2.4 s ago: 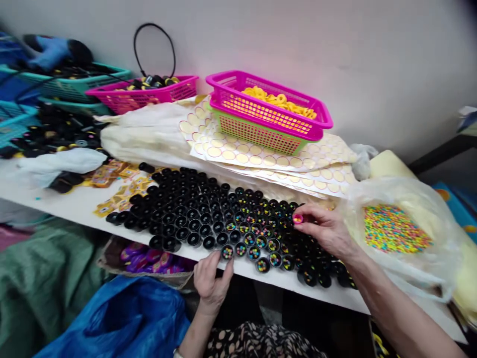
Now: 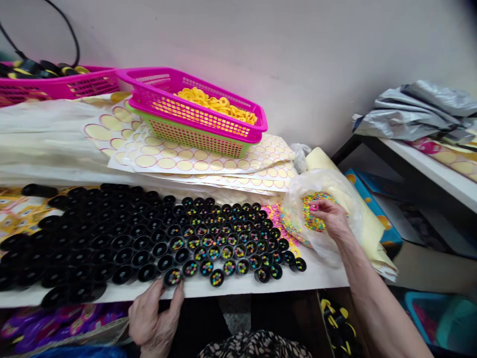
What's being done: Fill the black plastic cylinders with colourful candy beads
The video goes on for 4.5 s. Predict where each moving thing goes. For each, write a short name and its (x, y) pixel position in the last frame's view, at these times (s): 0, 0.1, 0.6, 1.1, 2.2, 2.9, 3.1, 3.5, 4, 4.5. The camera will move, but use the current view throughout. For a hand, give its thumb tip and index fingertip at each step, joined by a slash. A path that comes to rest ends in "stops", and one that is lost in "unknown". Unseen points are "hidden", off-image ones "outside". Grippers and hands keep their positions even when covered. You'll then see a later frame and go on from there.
small pink scoop cap: (315, 207) (313, 207) (197, 230) (193, 228) (175, 235) (316, 213) (315, 211) (313, 206) (196, 224) (178, 228)
left hand: (181, 279)/(167, 275) (181, 282)/(170, 277) (178, 289)/(166, 284) (179, 291)/(167, 285) (179, 292)/(165, 286) (178, 288)/(166, 284) (179, 285)/(167, 281) (180, 277)/(165, 272) (178, 287)/(167, 283) (180, 289)/(167, 284)
right hand: (313, 211)/(315, 206) (307, 213)/(310, 206) (198, 231)/(194, 236) (197, 228)/(194, 234) (181, 234)/(180, 240) (318, 218)/(316, 219) unknown

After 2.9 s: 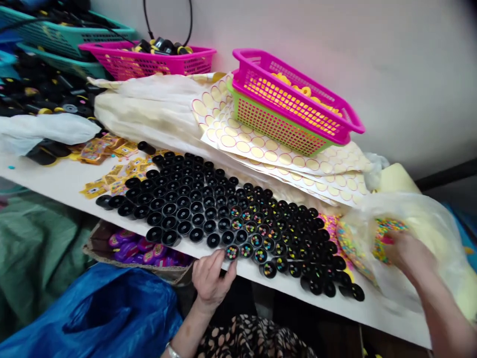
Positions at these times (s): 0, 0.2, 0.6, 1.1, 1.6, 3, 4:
small pink scoop cap: (388, 239) (388, 236) (390, 231) (262, 209) (242, 207) hidden (268, 204)
left hand: (231, 259)/(227, 253) (232, 257)/(227, 250) (231, 250)/(223, 241) (232, 259)/(229, 252) (232, 261)/(227, 253) (230, 252)/(226, 244) (232, 258)/(228, 253)

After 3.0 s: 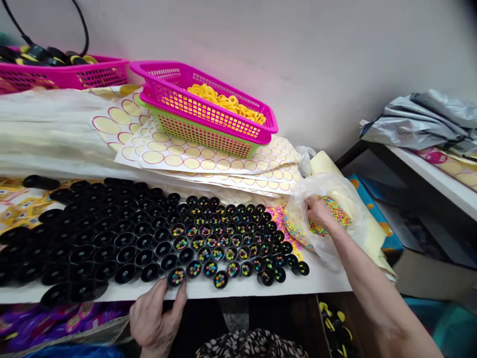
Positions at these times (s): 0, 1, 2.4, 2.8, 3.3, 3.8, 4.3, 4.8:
small pink scoop cap: hidden (209, 218) (210, 212) (311, 201) (312, 210) (231, 217) (219, 218) (220, 215)
left hand: (178, 282)/(167, 276) (177, 290)/(167, 287) (177, 290)/(167, 286) (177, 289)/(167, 285) (176, 288)/(168, 282) (176, 291)/(168, 282) (176, 291)/(168, 283) (176, 291)/(168, 286)
right hand: (309, 211)/(305, 210) (211, 218)/(206, 222) (210, 214)/(205, 215) (308, 206)/(314, 196) (307, 213)/(309, 207) (232, 219)/(225, 220) (221, 219)/(217, 224) (218, 216)/(215, 220)

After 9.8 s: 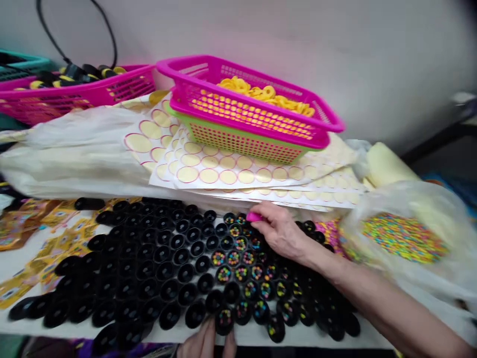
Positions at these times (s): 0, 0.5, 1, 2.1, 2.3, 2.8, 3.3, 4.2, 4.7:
small pink scoop cap: (253, 217) (327, 223) (389, 228) (253, 319) (233, 311) (279, 287) (324, 264) (383, 251) (246, 301)
right hand: (253, 223)/(247, 220) (398, 238)/(401, 243) (386, 235)/(383, 225) (255, 329)/(247, 332) (236, 316)/(231, 322) (231, 312)/(230, 316) (330, 273)/(321, 255) (379, 260)/(381, 244) (251, 304)/(250, 309)

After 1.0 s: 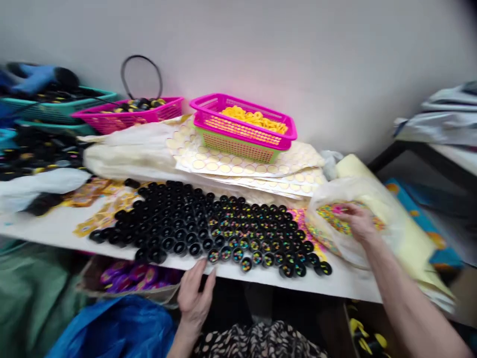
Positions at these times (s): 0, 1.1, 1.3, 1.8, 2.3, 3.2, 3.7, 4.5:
small pink scoop cap: (338, 210) (227, 240) (217, 240) (245, 227) (273, 215) (314, 212) (226, 238) hidden
left hand: (212, 273)/(207, 264) (194, 275)/(191, 268) (198, 270)/(195, 262) (199, 266)/(189, 255) (200, 265)/(189, 255) (204, 257)/(190, 249) (202, 262)/(191, 253) (202, 261)/(191, 252)
right hand: (334, 214)/(335, 209) (227, 245)/(223, 246) (218, 242)/(215, 247) (216, 244)/(216, 249) (275, 219)/(273, 211) (310, 217)/(314, 209) (228, 239)/(228, 244) (342, 228)/(340, 226)

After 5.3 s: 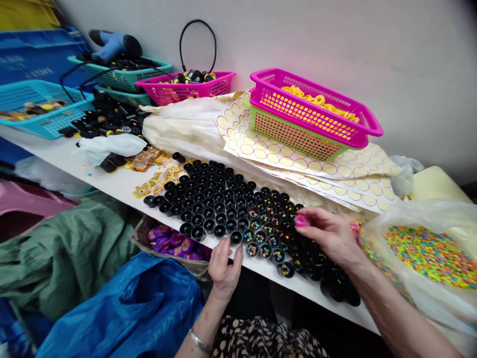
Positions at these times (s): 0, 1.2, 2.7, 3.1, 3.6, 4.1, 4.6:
small pink scoop cap: (301, 221) (412, 240) (416, 236) (268, 221) (249, 222) (251, 216) (244, 213)
right hand: (299, 228)/(297, 216) (402, 239)/(406, 238) (404, 240)/(408, 231) (268, 225)/(265, 222) (252, 223)/(247, 225) (250, 220)/(244, 217) (248, 213)/(248, 217)

